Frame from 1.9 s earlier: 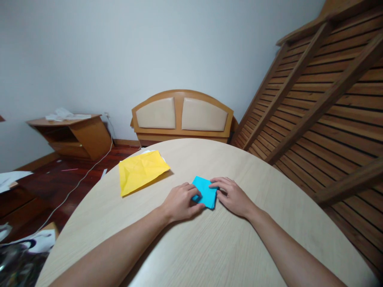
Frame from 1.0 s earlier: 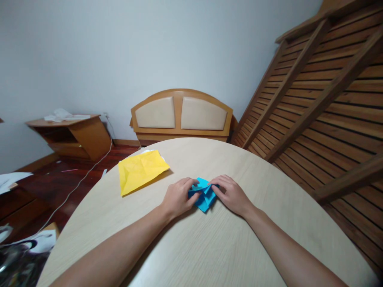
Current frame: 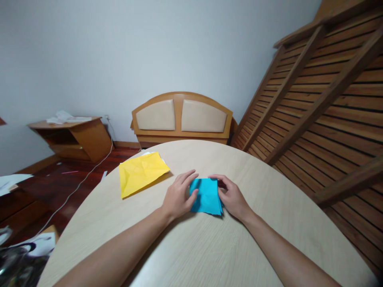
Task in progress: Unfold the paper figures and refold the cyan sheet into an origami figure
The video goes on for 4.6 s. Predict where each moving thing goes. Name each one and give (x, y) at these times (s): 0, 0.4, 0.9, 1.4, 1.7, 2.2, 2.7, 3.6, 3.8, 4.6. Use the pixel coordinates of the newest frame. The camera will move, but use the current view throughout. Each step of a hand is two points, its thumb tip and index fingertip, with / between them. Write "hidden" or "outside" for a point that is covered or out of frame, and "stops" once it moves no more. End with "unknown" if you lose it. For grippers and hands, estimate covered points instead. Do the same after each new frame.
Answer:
left hand: (197, 190)/(199, 178) (194, 187)/(195, 185) (193, 194)/(198, 192) (194, 196)/(203, 190) (193, 196)/(207, 193) (198, 201)/(206, 196) (195, 196)/(201, 178) (195, 193)/(199, 185) (194, 196)/(199, 190) (192, 192)/(198, 185)
right hand: (215, 186)/(209, 177) (213, 183)/(210, 173) (215, 191)/(211, 188) (216, 193)/(209, 194) (216, 197)/(207, 196) (215, 200)/(205, 196) (210, 196)/(205, 180) (214, 198)/(209, 199) (213, 200)/(205, 193) (211, 190)/(208, 182)

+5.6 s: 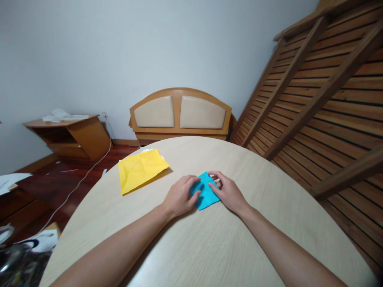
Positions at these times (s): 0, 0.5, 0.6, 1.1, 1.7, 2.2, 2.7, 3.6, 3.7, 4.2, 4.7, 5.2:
cyan folded origami paper: (204, 191) (204, 191) (203, 191) (203, 189) (202, 188) (202, 188) (201, 191) (203, 194) (202, 195) (203, 194) (204, 193) (203, 199)
left hand: (198, 192)/(201, 181) (200, 200)/(202, 190) (202, 203)/(202, 189) (203, 202)/(202, 190) (197, 186)/(200, 188) (201, 192)/(201, 189) (201, 196)/(200, 193) (204, 200)/(203, 195) (205, 197)/(202, 193) (201, 201)/(205, 197) (205, 203)/(206, 194) (199, 200)/(202, 183)
right hand: (210, 183)/(206, 174) (208, 190)/(205, 185) (208, 195)/(205, 185) (211, 202)/(205, 187) (211, 199)/(206, 186) (211, 188)/(206, 187) (207, 192)/(203, 192) (206, 191)/(204, 193) (204, 190)/(203, 192) (211, 195)/(207, 197) (213, 197)/(202, 190) (206, 197)/(196, 185)

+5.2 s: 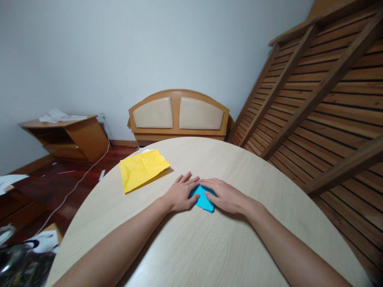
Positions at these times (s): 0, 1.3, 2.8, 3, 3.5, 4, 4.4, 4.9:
left hand: (199, 197)/(202, 181) (190, 189)/(196, 179) (195, 193)/(201, 182) (195, 193)/(201, 184) (202, 211)/(205, 198) (201, 204)/(204, 202) (201, 199)/(200, 198) (198, 191)/(196, 186)
right hand: (206, 194)/(196, 183) (197, 195)/(196, 177) (208, 206)/(200, 198) (207, 205)/(201, 197) (207, 200)/(202, 196) (208, 199)/(203, 197) (208, 196)/(203, 197) (208, 190)/(205, 192)

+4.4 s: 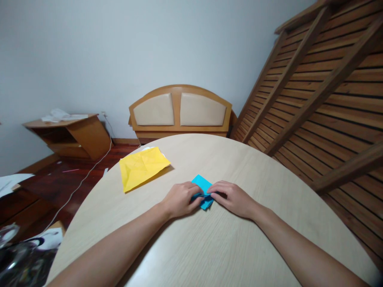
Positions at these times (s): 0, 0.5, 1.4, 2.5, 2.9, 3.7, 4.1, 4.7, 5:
cyan folded origami paper: (203, 192) (204, 195) (209, 197) (206, 203) (208, 203) (208, 204) (209, 205) (208, 204) (207, 202)
left hand: (202, 199)/(202, 198) (199, 190)/(198, 185) (200, 194)/(205, 192) (199, 190)/(198, 178) (203, 187)/(204, 188) (204, 187)/(203, 189) (205, 188)/(204, 189) (204, 187)/(202, 188) (202, 184)/(199, 186)
right hand: (210, 196)/(205, 196) (210, 189)/(207, 190) (210, 184)/(206, 180) (208, 195)/(203, 189) (210, 190)/(209, 189) stops

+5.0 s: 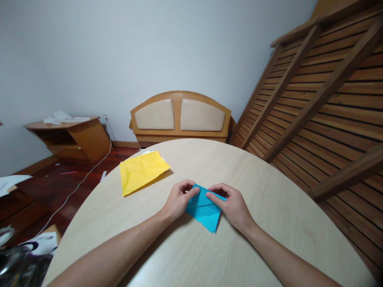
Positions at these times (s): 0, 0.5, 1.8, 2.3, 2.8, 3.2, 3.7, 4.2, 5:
cyan folded origami paper: (205, 206) (205, 204) (206, 211) (207, 221) (208, 220) (211, 207) (214, 203) (215, 212) (215, 212)
left hand: (200, 188)/(198, 191) (200, 185)/(195, 187) (203, 191)/(200, 194) (206, 197)/(203, 201) (205, 194)/(205, 198) (203, 193)/(202, 197) (197, 190)/(196, 188) (209, 212)/(215, 205) (209, 212)/(211, 210)
right hand: (206, 193)/(207, 191) (206, 193)/(208, 188) (208, 195)/(205, 197) (205, 198)/(204, 202) (206, 197)/(206, 202) (214, 187)/(213, 190) (216, 185)/(215, 188) (210, 192)/(209, 194) (211, 192)/(210, 190)

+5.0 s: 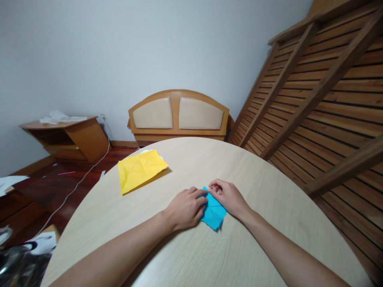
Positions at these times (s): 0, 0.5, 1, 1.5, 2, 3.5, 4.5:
cyan folded origami paper: (212, 208) (203, 201) (205, 200) (204, 200) (202, 200) (201, 195) (205, 190)
left hand: (207, 209)/(209, 206) (199, 201)/(201, 199) (201, 203)/(203, 199) (202, 206)/(205, 200) (197, 215)/(201, 202) (201, 213)/(204, 194) (194, 187)/(194, 187)
right hand: (208, 189)/(208, 188) (209, 203)/(202, 201) (225, 198)/(219, 199) (210, 202)/(203, 198) (210, 203)/(203, 199) (208, 209)/(201, 201) (213, 187)/(209, 187)

